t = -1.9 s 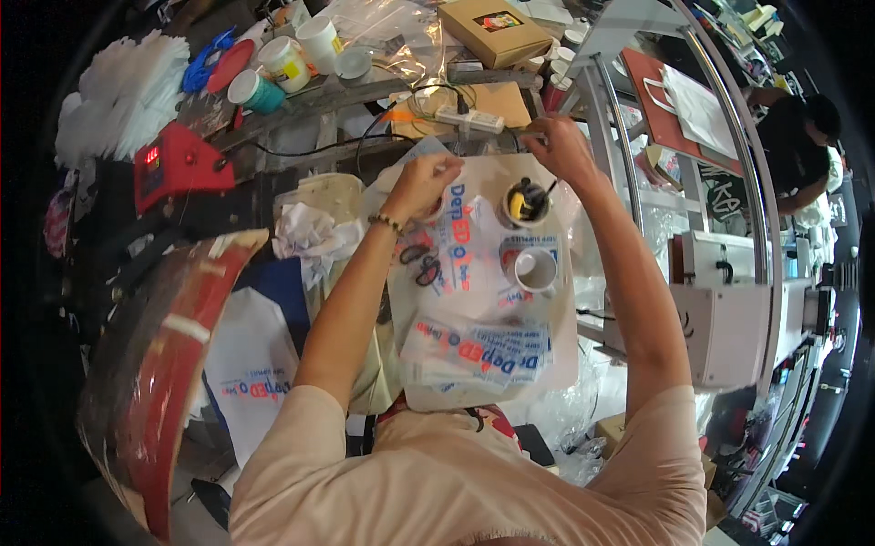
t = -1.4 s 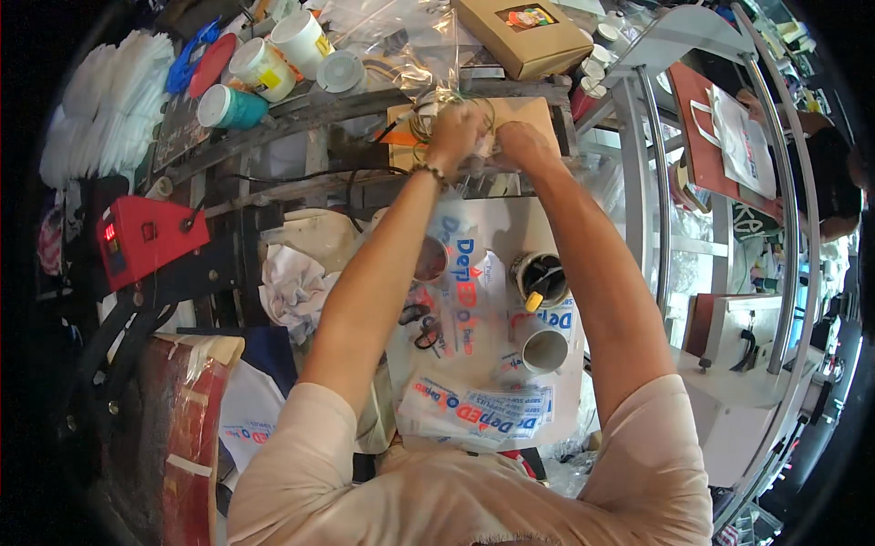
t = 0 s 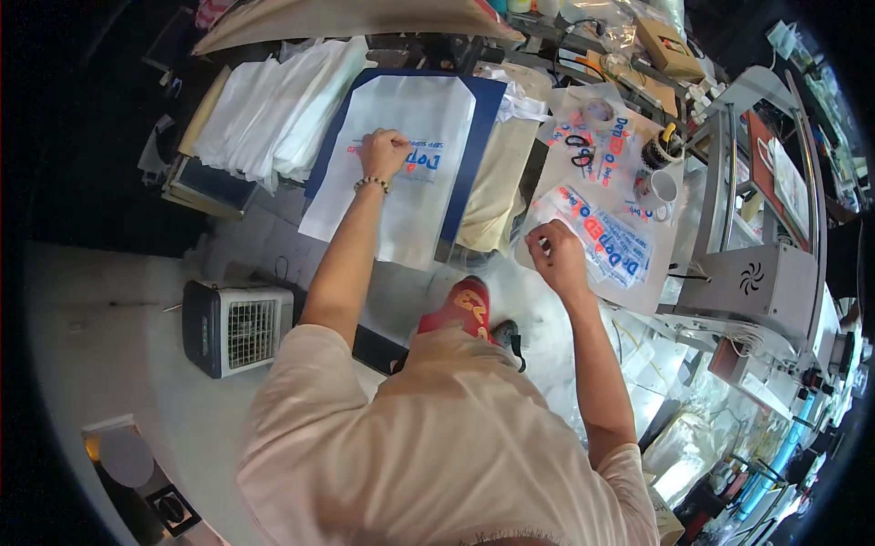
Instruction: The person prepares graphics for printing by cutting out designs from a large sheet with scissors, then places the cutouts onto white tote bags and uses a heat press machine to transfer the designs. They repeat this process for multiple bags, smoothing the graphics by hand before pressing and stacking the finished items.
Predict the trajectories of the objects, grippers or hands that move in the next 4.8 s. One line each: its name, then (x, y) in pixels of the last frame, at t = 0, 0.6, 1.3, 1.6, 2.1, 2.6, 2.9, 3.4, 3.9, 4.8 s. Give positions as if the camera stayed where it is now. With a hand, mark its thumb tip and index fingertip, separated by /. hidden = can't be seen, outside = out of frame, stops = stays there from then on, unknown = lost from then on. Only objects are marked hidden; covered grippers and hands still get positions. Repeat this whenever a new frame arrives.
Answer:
left hand: (410, 147)/(407, 143) (441, 150)/(438, 147) (407, 146)/(406, 144) (409, 151)/(410, 143) (421, 148)/(419, 144) (425, 145)/(422, 143) (428, 150)/(438, 144) (435, 146)/(448, 142) (441, 148)/(455, 144) (432, 155)/(433, 153)
right hand: (530, 241)/(534, 240) (440, 173)/(441, 161) (441, 173)/(442, 163) (434, 172)/(436, 156) (433, 177)/(433, 157) (432, 178)/(431, 157) (432, 178)/(433, 155) (431, 177)/(434, 155) (443, 178)/(447, 165) (445, 177)/(451, 162)

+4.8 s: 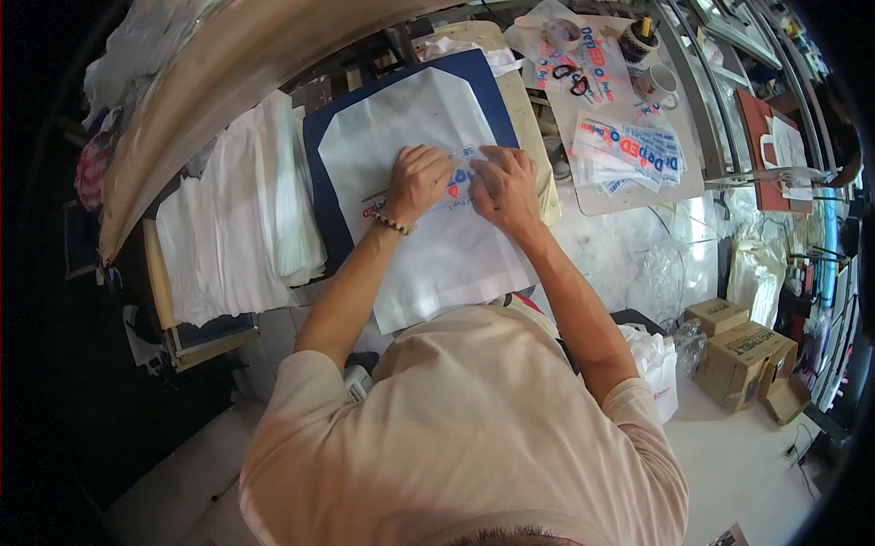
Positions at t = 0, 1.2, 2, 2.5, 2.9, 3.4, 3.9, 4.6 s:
left hand: (450, 168)/(451, 166) (454, 143)/(450, 140) (451, 161)/(449, 152) (449, 157)/(445, 158) (446, 152)/(440, 151) (444, 148)/(438, 150) (444, 160)/(441, 159) (437, 148)/(436, 147)
right hand: (481, 183)/(477, 164) (480, 182)/(476, 165) (479, 182)/(474, 165) (479, 187)/(468, 164) (478, 187)/(467, 164) (476, 189)/(460, 165) stops

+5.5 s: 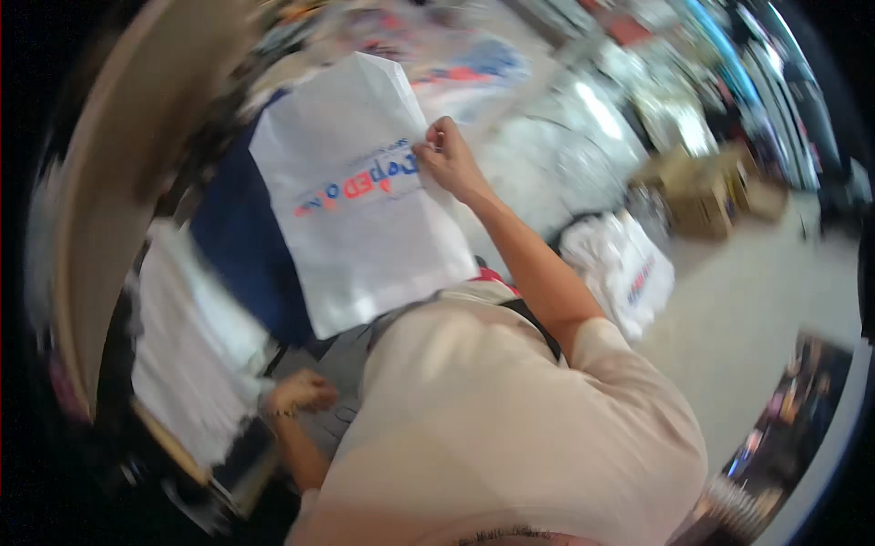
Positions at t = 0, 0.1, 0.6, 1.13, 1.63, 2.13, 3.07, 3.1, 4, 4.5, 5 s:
white tote bag: (362, 191) (429, 168) (638, 264) (616, 262) (589, 302) stops
white tote bag: (198, 334) (198, 334) (198, 334) (198, 334) (198, 334) (197, 325) (321, 238) (321, 236) (314, 207) stops
clear transfer sheet with blue and red logo: (458, 75) (458, 75) (458, 75) (458, 75) (458, 75) (458, 75) (469, 50) (465, 45) (290, 209) stops
red heat press platen with lever handle: (123, 171) (123, 171) (123, 171) (123, 171) (123, 171) (123, 171) (123, 171) (123, 171) (123, 171) (161, 210) (223, 263)
left hand: (336, 394)/(332, 396) (345, 391)/(343, 395) (375, 357)/(373, 357) (358, 376)/(354, 375) (288, 334)/(288, 356) (226, 305)/(216, 316) (309, 271)/(278, 286) (306, 288)/(273, 309) (266, 292)/(247, 262) unknown
right hand: (416, 147)/(431, 139) (490, 151)/(506, 152) (631, 284)/(638, 298) (599, 283)/(606, 303) (623, 300)/(621, 310) (492, 118)/(491, 96) (491, 66)/(493, 61) (493, 63)/(496, 58) (327, 231)/(307, 228) (327, 225)/(309, 223) (342, 258)/(326, 244)

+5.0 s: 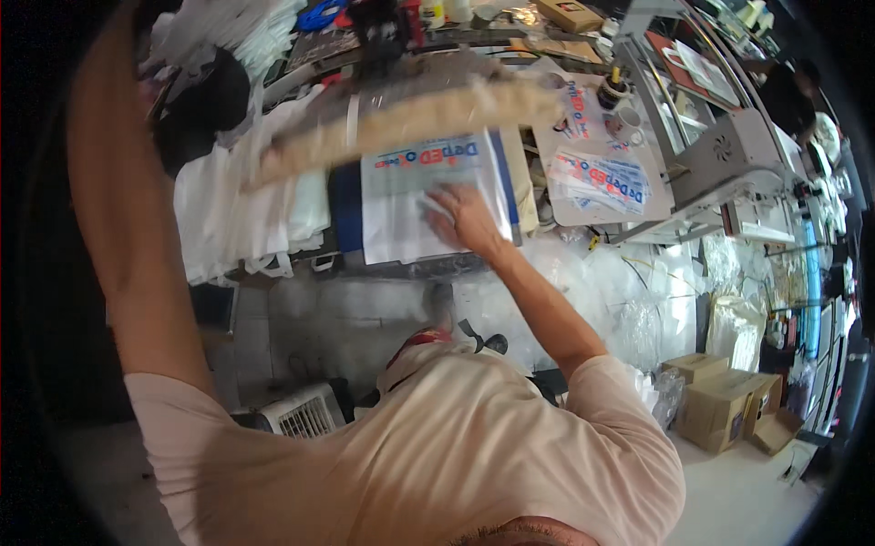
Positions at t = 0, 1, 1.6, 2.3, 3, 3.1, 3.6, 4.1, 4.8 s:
clear transfer sheet with blue and red logo: (600, 179) (600, 179) (591, 175) (637, 159) (636, 161) (632, 159) (625, 156) (605, 174) (603, 173)
red heat press platen with lever handle: (403, 109) (435, 171) stops
left hand: outside (571, 186)/(563, 171) (574, 162)/(575, 153) (632, 141)/(628, 142) (600, 134)/(597, 129) (596, 131)/(594, 126) (587, 144)/(586, 142) (573, 167)/(560, 166) (514, 149)/(516, 130)
right hand: (432, 215)/(430, 197) (587, 245)/(585, 244) (611, 174)/(632, 156) (656, 150)/(652, 153) (671, 159)/(667, 162) (662, 169)/(658, 169) (651, 177)/(651, 176) (630, 187)/(642, 179) (614, 206)/(620, 210)

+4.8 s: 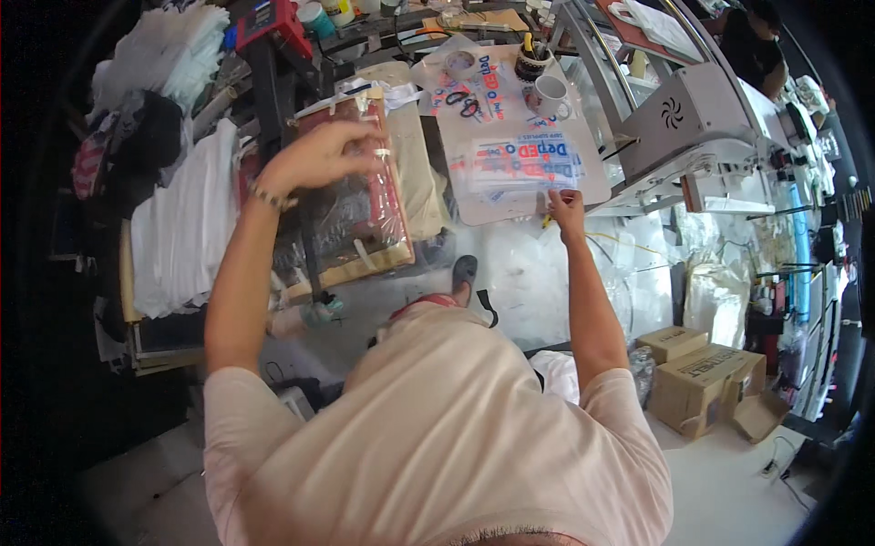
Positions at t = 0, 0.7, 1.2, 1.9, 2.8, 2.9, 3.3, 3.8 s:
red heat press platen with lever handle: (328, 198) (328, 198) (328, 198) (328, 198) (328, 198) (328, 198) (321, 193) (303, 194)
left hand: (376, 167)/(384, 141) (301, 212)/(290, 229) (334, 213)/(323, 204) (314, 227)/(317, 213) (301, 158)/(283, 149) (301, 161)/(284, 154) (298, 168)/(285, 161) (286, 157)/(274, 147)
right hand: (550, 190)/(558, 194) (436, 266)/(446, 267) (408, 247)/(408, 250) (406, 253)/(404, 244) (287, 319)/(317, 305) (285, 321)/(316, 307) (276, 326)/(310, 307) (236, 335)/(287, 321)

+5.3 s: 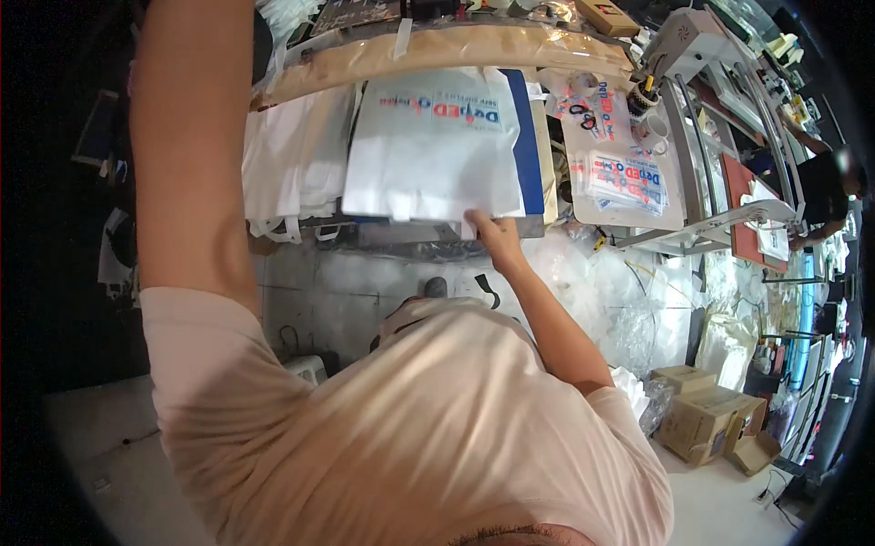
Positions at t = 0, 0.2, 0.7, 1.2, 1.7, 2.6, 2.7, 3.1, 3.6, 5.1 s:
clear transfer sheet with blue and red logo: (440, 109) (438, 139) (440, 140) (440, 142) (443, 141) (438, 139) (438, 139) (438, 139) (438, 139) hidden
red heat press platen with lever handle: (437, 48) (432, 27) (431, 0) (430, 2) (430, 2) (430, 2) (430, 2) (430, 2) (445, 6) (460, 125)
right hand: (466, 213)/(468, 208) (479, 237)/(477, 242) (456, 183)/(471, 146) (476, 179)/(491, 148) (517, 174)/(535, 151) (453, 219)/(446, 208) (454, 219)/(449, 210) (529, 94)/(531, 85) (436, 115)/(443, 108) (431, 100)/(457, 96)

